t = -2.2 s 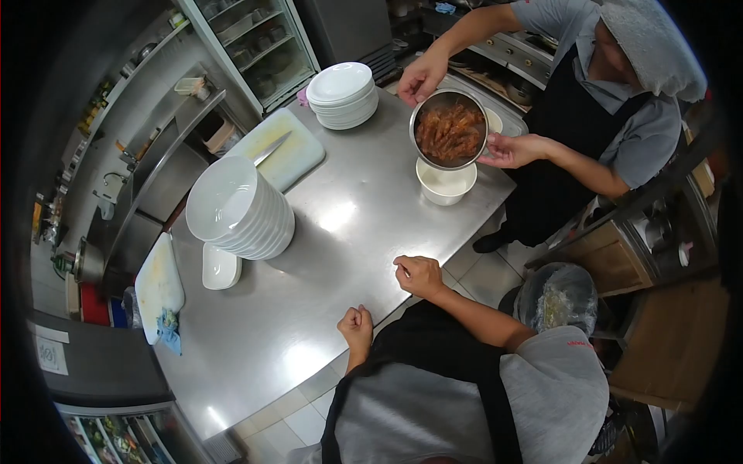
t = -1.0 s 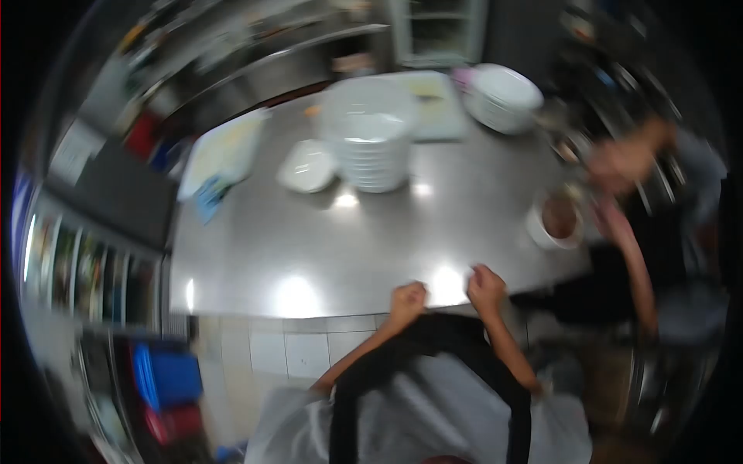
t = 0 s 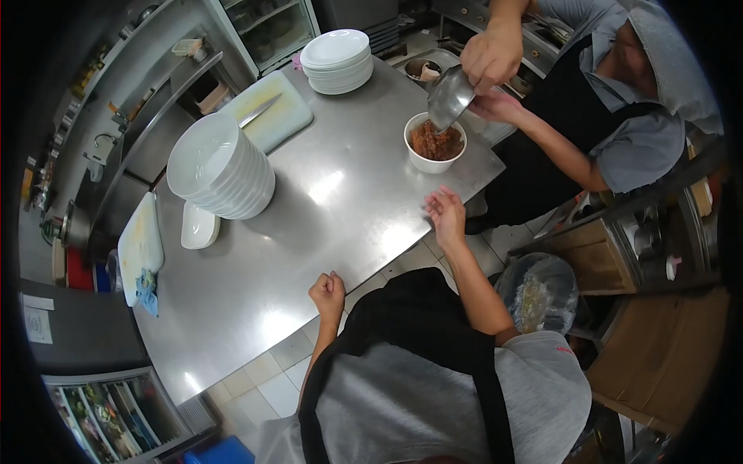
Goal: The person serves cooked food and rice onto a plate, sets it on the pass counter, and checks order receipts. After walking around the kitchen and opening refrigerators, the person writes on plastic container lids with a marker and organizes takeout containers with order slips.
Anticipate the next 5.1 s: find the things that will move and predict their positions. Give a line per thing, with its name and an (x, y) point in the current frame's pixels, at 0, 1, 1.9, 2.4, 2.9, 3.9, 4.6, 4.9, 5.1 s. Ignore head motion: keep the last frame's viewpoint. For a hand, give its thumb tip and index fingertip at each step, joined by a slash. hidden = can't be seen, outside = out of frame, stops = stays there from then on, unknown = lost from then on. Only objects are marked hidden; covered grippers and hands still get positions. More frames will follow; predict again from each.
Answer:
white paper takeout bowl: (435, 143) (436, 139) (329, 240) (216, 433) outside outside hidden hidden hidden
left hand: (333, 272)/(330, 291) (334, 273)/(332, 292) (272, 390)/(276, 390) (215, 449)/(210, 439) outside outside unknown
right hand: (435, 195)/(437, 188) (447, 154)/(447, 157) (353, 262)/(345, 243) (207, 435)/(206, 421) outside outside unknown

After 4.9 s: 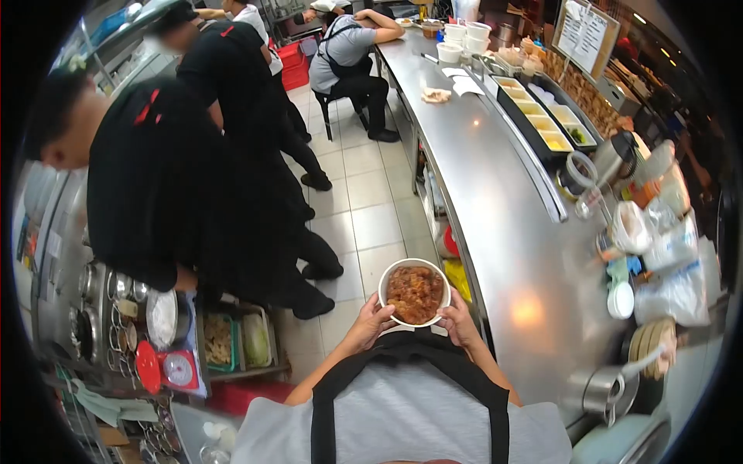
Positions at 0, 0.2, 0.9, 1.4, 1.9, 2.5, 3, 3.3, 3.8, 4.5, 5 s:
white paper takeout bowl: (414, 292) (400, 222) (390, 94) (418, 81) (428, 82) (425, 91) (427, 91) (426, 92) (432, 89) (428, 91) (425, 80)
pale pink wiping cloth: (435, 95) (435, 95) (435, 95) (443, 87) (454, 101) (456, 88) (453, 96) (452, 97) (447, 106) (449, 109) (455, 109)
left hand: (392, 306)/(391, 289) (382, 232)/(377, 221) (375, 88)/(378, 91) (407, 70)/(410, 74) (427, 66)/(429, 70) (434, 75)/(437, 78) (435, 74)/(437, 77) (434, 74)/(437, 78) (435, 72)/(437, 75) (432, 72)/(435, 75) (425, 64)/(427, 67)
right hand: (440, 310)/(441, 284) (429, 230)/(426, 210) (424, 93)/(428, 90) (458, 78)/(457, 80) (451, 85)/(449, 87) (437, 75)/(440, 77) (439, 78)/(442, 81) (438, 78)/(441, 80) (443, 77)/(446, 79) (440, 79)/(442, 80) (440, 81)/(443, 85)

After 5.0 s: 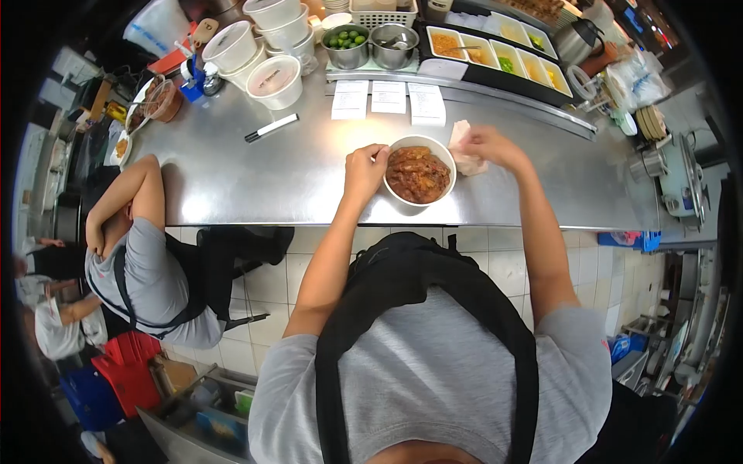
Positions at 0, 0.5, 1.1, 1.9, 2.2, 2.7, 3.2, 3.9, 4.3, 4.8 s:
white paper takeout bowl: (418, 173) (413, 168) (413, 168) (413, 168) (413, 168) (408, 171) (320, 182) (274, 153) stops
clear round plastic lid: hidden hidden hidden (304, 262) (352, 233) (408, 166) (318, 179) (269, 148) stops
left hand: (387, 152)/(385, 150) (308, 214)/(304, 207) (270, 193)/(263, 192) (275, 248)/(274, 248) (320, 189)/(320, 186) (380, 146)/(376, 143) (288, 154)/(290, 159) (181, 103)/(190, 105) (169, 92)/(190, 90) (183, 88)/(190, 92)
right hand: (464, 152)/(467, 151) (484, 172)/(485, 170) (487, 172)/(487, 168) (495, 161)/(496, 159) (484, 151)/(476, 150) (430, 139)/(428, 132) (309, 138)/(323, 141) (182, 85)/(191, 85) (180, 77)/(186, 82) (181, 155)/(185, 159)

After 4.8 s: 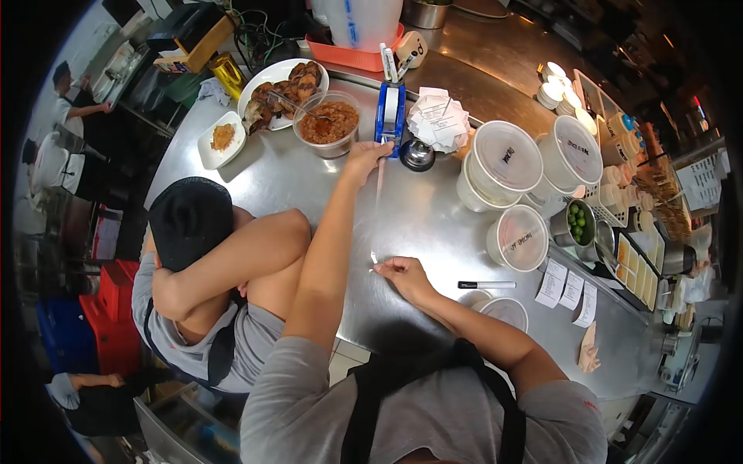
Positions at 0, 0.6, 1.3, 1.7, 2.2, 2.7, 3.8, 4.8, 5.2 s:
white paper takeout bowl: (499, 316) (499, 316) (499, 316) (499, 316) (495, 333) stops
clear round plastic lid: (504, 317) (504, 317) (504, 317) (504, 317) (498, 332) (503, 338) stops
strip of clear tape: (378, 209) (381, 216) (425, 222) (516, 346) (503, 338) stops
left hand: (387, 139)/(390, 149) (385, 129)/(389, 146) (404, 157)/(399, 156) (486, 293)/(479, 286) (470, 312)/(468, 303) (432, 250)/(416, 226) (403, 152)/(379, 135) (398, 153)/(380, 136) (397, 155)/(380, 136)
right hand: (376, 267)/(376, 271) (378, 271)/(376, 274) (444, 260)/(444, 273) (522, 371)/(527, 380) (508, 349)/(508, 347) (540, 335)/(538, 326) (394, 129)/(396, 135) (392, 144)/(397, 155) (393, 136)/(392, 149)

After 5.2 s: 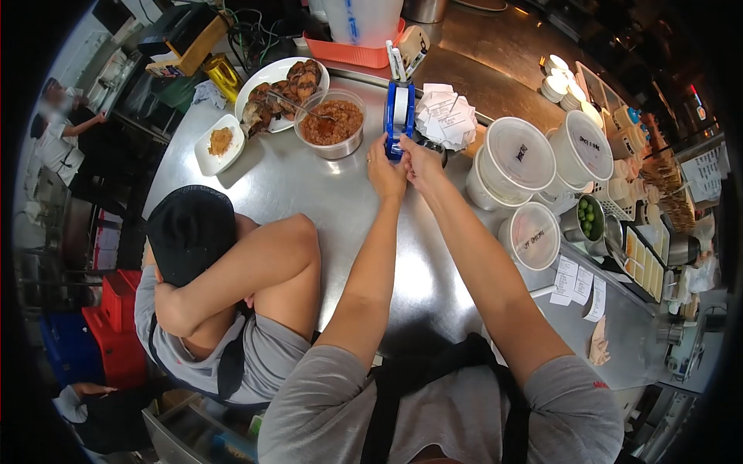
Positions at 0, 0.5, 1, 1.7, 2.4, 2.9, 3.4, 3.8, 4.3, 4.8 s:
white paper takeout bowl: (513, 336) (513, 336) (513, 336) (513, 336) (513, 336) (513, 336) (513, 336) (513, 336) (531, 330) (528, 327)
clear round plastic lid: (518, 338) (518, 338) (518, 338) (518, 338) (518, 338) (518, 338) (518, 338) (518, 338) (533, 332) (530, 329)
white marker pen: (541, 291) (541, 291) (541, 291) (541, 291) (563, 299) (547, 375) (552, 342) (555, 321) (569, 320) (548, 319)
black marker cap: hidden hidden hidden hidden hidden hidden hidden (485, 339) (497, 347) (495, 340)
left hand: (405, 154)/(387, 135) (405, 154)/(387, 135) (404, 154)/(387, 135) (423, 156)/(392, 138) (441, 279)/(420, 257) (517, 394)/(520, 385) unknown
right hand: (401, 135)/(400, 148) (400, 138)/(401, 151) (400, 139)/(400, 150) (529, 256)/(535, 268) (560, 308)/(564, 298) (534, 387)/(526, 386) unknown

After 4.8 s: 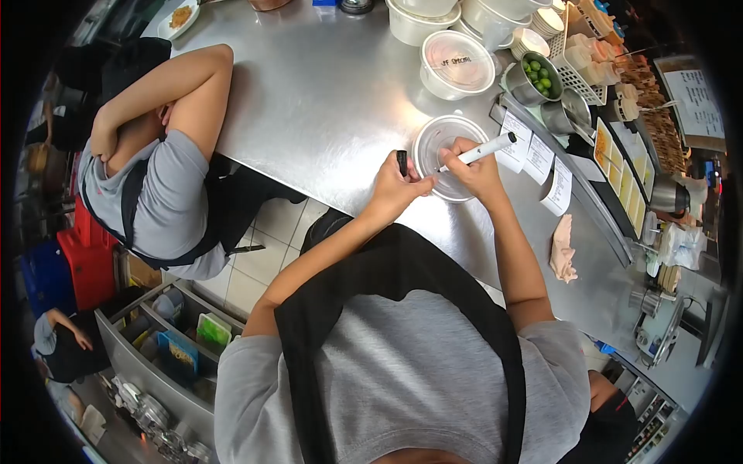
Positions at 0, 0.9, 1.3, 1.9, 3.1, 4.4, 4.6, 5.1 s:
white marker pen: (478, 152) (480, 149) (483, 148) (489, 143) (497, 138) (506, 131) stops
right hand: (444, 154)/(458, 166) (449, 149)/(464, 164) (452, 147)/(463, 162) (455, 146)/(467, 158) (466, 135)/(478, 150) (476, 129)/(489, 145) stops

